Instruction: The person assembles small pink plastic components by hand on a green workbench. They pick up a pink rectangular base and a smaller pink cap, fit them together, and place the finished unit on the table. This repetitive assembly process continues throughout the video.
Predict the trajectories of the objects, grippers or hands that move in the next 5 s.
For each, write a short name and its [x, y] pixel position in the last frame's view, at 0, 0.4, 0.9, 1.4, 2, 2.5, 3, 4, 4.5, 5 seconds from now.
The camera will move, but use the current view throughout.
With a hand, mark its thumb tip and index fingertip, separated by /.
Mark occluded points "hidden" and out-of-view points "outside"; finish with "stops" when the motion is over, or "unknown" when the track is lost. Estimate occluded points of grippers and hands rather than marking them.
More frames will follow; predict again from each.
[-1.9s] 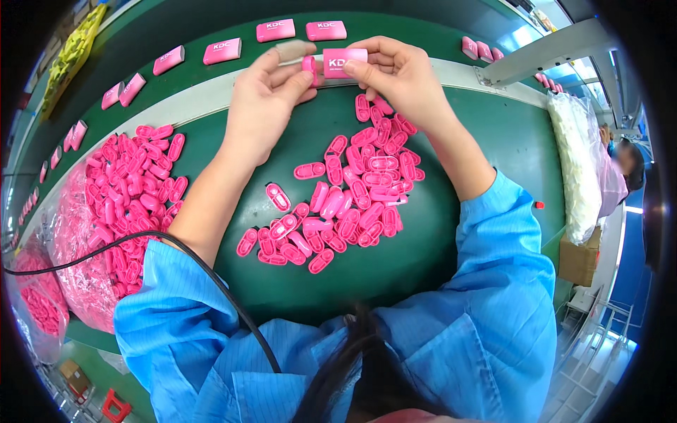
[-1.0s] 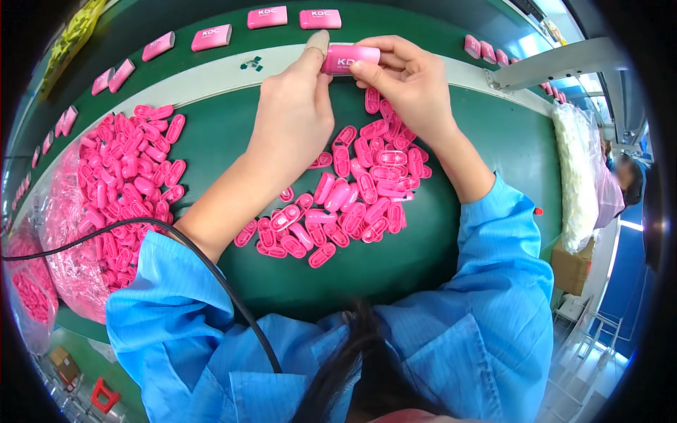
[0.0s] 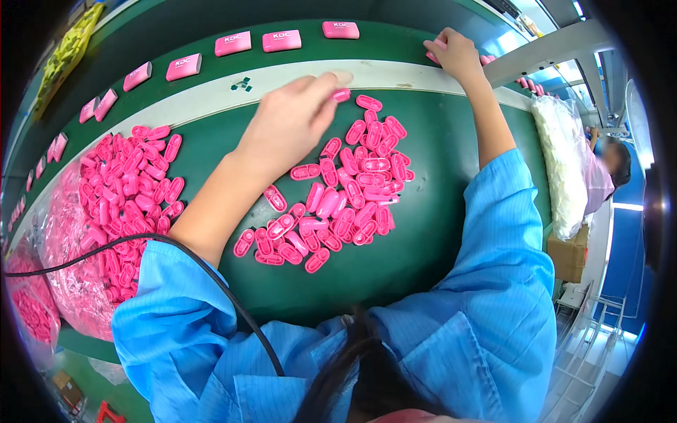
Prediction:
pink KDC rectangular base: [436, 51] [360, 62] [343, 72] [330, 80] [347, 34] [224, 48] stops
pink KDC rectangular base: [464, 58] [464, 58] [464, 58] [464, 58] [464, 58] [428, 50] [334, 71] [335, 72] [336, 75] [336, 41]
small pink oval cap: [341, 95] [308, 75] [310, 65] [311, 72] [330, 35] hidden hidden hidden hidden hidden
small pink oval cap: [306, 171] [306, 171] [306, 171] [306, 171] [306, 171] [309, 113] [308, 69] [315, 70] [314, 74] [318, 39]
left hand: [333, 102]/[340, 83] [310, 79]/[308, 68] [311, 71]/[314, 62] [309, 86]/[313, 57] [304, 136]/[308, 112] [314, 126]/[317, 105] [312, 74]/[308, 51] [318, 79]/[312, 56] [314, 83]/[309, 62] [314, 84]/[299, 46]
right hand: [428, 42]/[439, 44] [346, 63]/[342, 41] [339, 76]/[333, 58] [342, 82]/[338, 60] [350, 32]/[353, 26] [422, 38]/[431, 34] [337, 76]/[329, 62] [343, 80]/[340, 59] [343, 84]/[340, 62] [343, 46]/[342, 35]

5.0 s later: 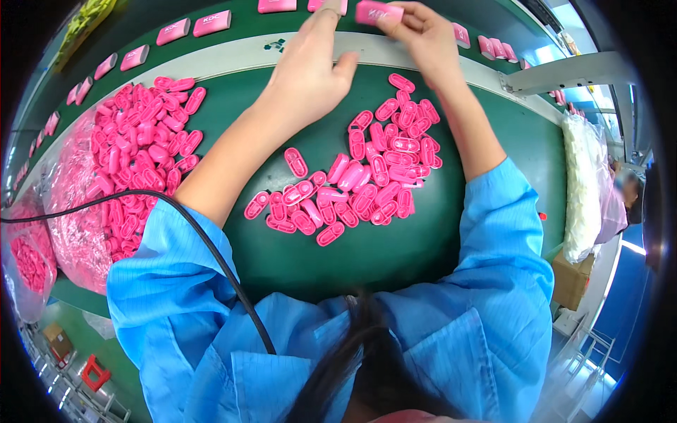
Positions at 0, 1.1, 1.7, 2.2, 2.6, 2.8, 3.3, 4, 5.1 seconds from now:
pink KDC rectangular base: [379, 15] outside stops
pink KDC rectangular base: [460, 35] [460, 35] [435, 29] [374, 32] [368, 39] [368, 38] [369, 40] [368, 8] outside
pink KDC rectangular base: [486, 47] [486, 47] [486, 47] [486, 47] [486, 47] [486, 47] [486, 47] hidden [368, 39]
small pink oval cap: hidden [339, 49] [341, 33] [339, 29] [342, 38] [345, 38] [347, 40] [354, 10] hidden
left hand: [352, 53]/[340, 14] [347, 56]/[344, 17] [340, 34]/[343, 23] [344, 36]/[342, 29] [345, 46]/[338, 30] [347, 47]/[339, 30] [349, 51]/[340, 32] [335, 53]/[351, 23] [346, 40]/[340, 29]
right hand: [384, 23]/[385, 12] [354, 52]/[353, 38] [434, 23]/[445, 16] [373, 38]/[367, 27] [373, 46]/[371, 32] [374, 47]/[375, 33] [375, 49]/[374, 36] [375, 10]/[376, 4] [373, 44]/[367, 34]

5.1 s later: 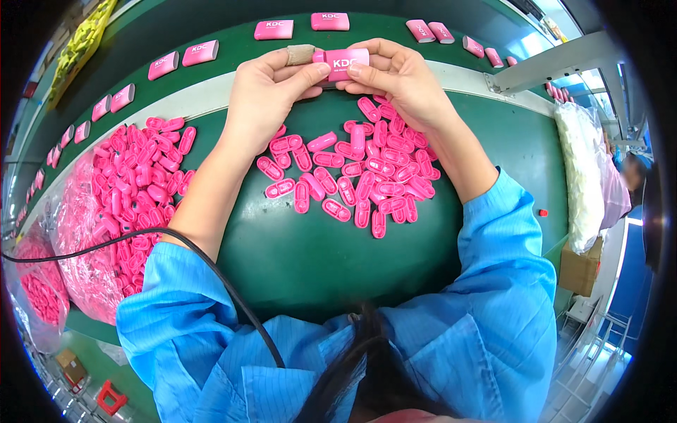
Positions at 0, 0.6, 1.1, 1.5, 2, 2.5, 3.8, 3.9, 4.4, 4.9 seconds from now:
pink KDC rectangular base: [346, 63] [341, 65] [281, 25] stops
pink KDC rectangular base: [420, 31] [420, 31] [408, 27] [402, 25] [343, 60] [347, 65] [331, 28] stops
pink KDC rectangular base: [441, 33] [441, 33] [441, 33] [441, 33] [441, 33] [441, 33] [389, 13] [380, 19] [338, 46] [342, 70]
small pink oval cap: hidden hidden [271, 138] [332, 82] [332, 81] [323, 64] hidden hidden hidden hidden
small pink oval cap: hidden hidden hidden hidden hidden hidden [315, 93] [320, 80] [317, 68] [316, 61]
left hand: [325, 66]/[319, 53] [321, 83]/[315, 55] [285, 142]/[286, 119] [328, 92]/[326, 73] [329, 75]/[334, 63] [327, 71]/[321, 51] [316, 99]/[324, 77] [323, 90]/[331, 69] [320, 71]/[323, 60] [316, 69]/[315, 55]
right hand: [353, 67]/[346, 55] [347, 73]/[349, 52] [375, 10]/[373, 6] [389, 18]/[394, 17] [351, 68]/[344, 45] [352, 65]/[349, 53] [380, 21]/[390, 11] [369, 37]/[379, 26] [334, 61]/[329, 49] [340, 78]/[333, 64]

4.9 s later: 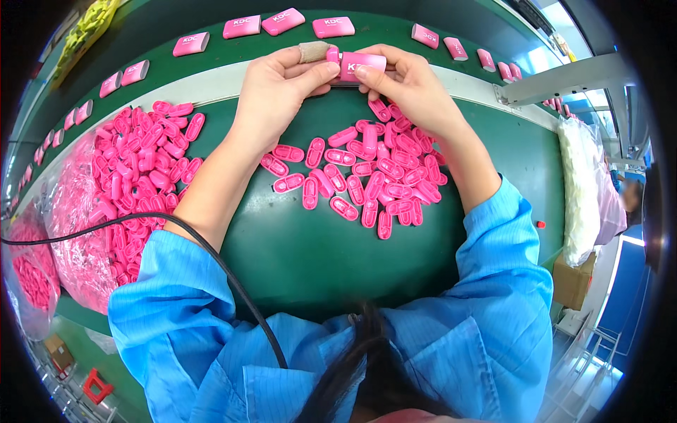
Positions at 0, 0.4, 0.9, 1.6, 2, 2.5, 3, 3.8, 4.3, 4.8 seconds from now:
pink KDC rectangular base: [363, 68] [361, 67] [358, 64] [350, 23] stops
pink KDC rectangular base: [425, 36] [425, 36] [425, 36] [399, 25] [359, 61] [356, 60] [351, 61] [344, 19] stops
pink KDC rectangular base: [456, 49] [456, 49] [456, 49] [456, 49] [456, 49] [456, 49] [456, 49] [456, 49] [387, 47] [369, 59]
small pink oval cap: [289, 153] [289, 153] [303, 133] [323, 107] [332, 70] [328, 58] [326, 59] hidden hidden hidden
small pink oval cap: hidden hidden hidden hidden [352, 106] [352, 106] [352, 106] [352, 106] [352, 106] [341, 62]
left hand: [334, 65]/[333, 51] [341, 72]/[331, 51] [332, 82]/[332, 49] [325, 113]/[330, 92] [339, 73]/[334, 55] [329, 62]/[325, 48] [330, 63]/[326, 44] [328, 111]/[334, 81] [340, 113]/[342, 87] [337, 69]/[333, 56]
right hand: [356, 76]/[350, 62] [362, 72]/[354, 58] [350, 70]/[348, 56] [401, 27]/[401, 9] [361, 64]/[355, 51] [359, 62]/[352, 50] [357, 66]/[355, 52] [371, 12]/[376, 15] [389, 35]/[385, 31] [371, 63]/[362, 49]

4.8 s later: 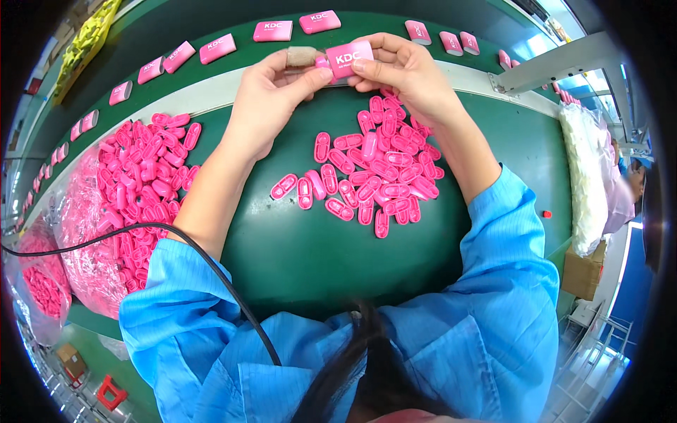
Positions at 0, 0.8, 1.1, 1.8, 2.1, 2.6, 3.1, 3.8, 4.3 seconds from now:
pink KDC rectangular base: [349, 59] [339, 63] [332, 68] [323, 26] [226, 45] stops
pink KDC rectangular base: [418, 33] [418, 33] [418, 33] [391, 28] [384, 26] [350, 59] [343, 69] [329, 52] [276, 29]
pink KDC rectangular base: [451, 43] [451, 43] [451, 43] [451, 43] [451, 43] [451, 43] [451, 43] [451, 43] [381, 32]
small pink oval cap: [323, 66] [318, 63] [313, 66] [314, 31] hidden hidden hidden hidden hidden
small pink oval cap: [322, 147] [322, 147] [322, 147] [322, 147] [330, 136] [314, 59] [320, 66] [314, 52] hidden
small pink oval cap: [284, 186] [284, 186] [284, 186] [284, 186] [284, 186] [284, 186] [284, 186] [284, 186] [296, 173]
left hand: [324, 71]/[321, 58] [325, 67]/[325, 49] [325, 74]/[319, 51] [320, 123]/[308, 110] [333, 139]/[331, 118] [318, 64]/[313, 42] [325, 73]/[318, 48] [321, 82]/[307, 41] [287, 187]/[289, 164]
right hand: [358, 63]/[349, 50] [355, 70]/[354, 50] [354, 74]/[353, 51] [341, 19]/[343, 11] [381, 25]/[389, 16] [353, 64]/[347, 53] [352, 70]/[345, 55] [339, 54]/[339, 41] [379, 23]/[385, 17]

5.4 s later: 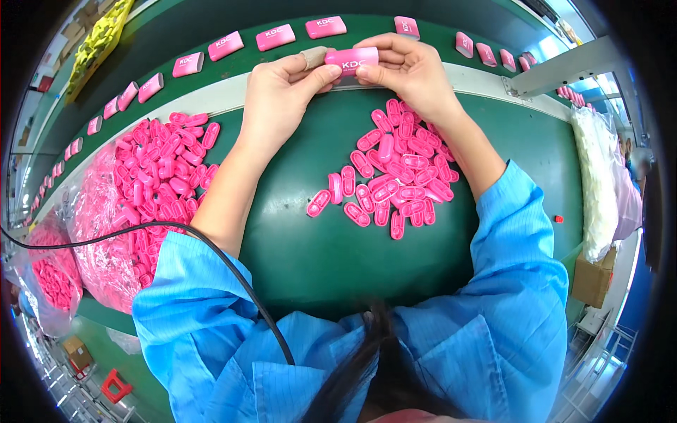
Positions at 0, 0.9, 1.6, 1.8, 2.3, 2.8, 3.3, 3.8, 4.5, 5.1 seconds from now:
pink KDC rectangular base: [352, 61] [336, 38] [328, 32] stops
pink KDC rectangular base: [406, 27] hidden [371, 43] [364, 59] [357, 63] [358, 66] [353, 44] [344, 31] stops
pink KDC rectangular base: [464, 44] [464, 44] [464, 44] [464, 44] [464, 44] [464, 44] [464, 44] [408, 32] [351, 58] [346, 65]
small pink oval cap: [330, 60] [323, 42] hidden hidden hidden hidden hidden hidden hidden hidden
small pink oval cap: hidden hidden [356, 89] [343, 69] [333, 61] [338, 66] [335, 46] hidden hidden hidden
small pink oval cap: hidden hidden [343, 150] [343, 150] [343, 150] [343, 150] [343, 150] [343, 142] [328, 56] [328, 61]
left hand: [334, 68]/[325, 54] [329, 92]/[310, 59] [350, 107]/[345, 91] [346, 77]/[343, 64] [336, 62]/[329, 52] [338, 75]/[336, 52] [329, 78]/[320, 41] [337, 155]/[334, 134] [334, 63]/[331, 52] [334, 70]/[323, 49]
right hand: [361, 67]/[356, 47] [343, 36]/[343, 29] [384, 37]/[381, 23] [369, 61]/[362, 47] [364, 67]/[358, 51] [363, 73]/[361, 54] [358, 48]/[360, 36] [405, 29]/[415, 25] [363, 60]/[356, 47] [363, 64]/[360, 45]

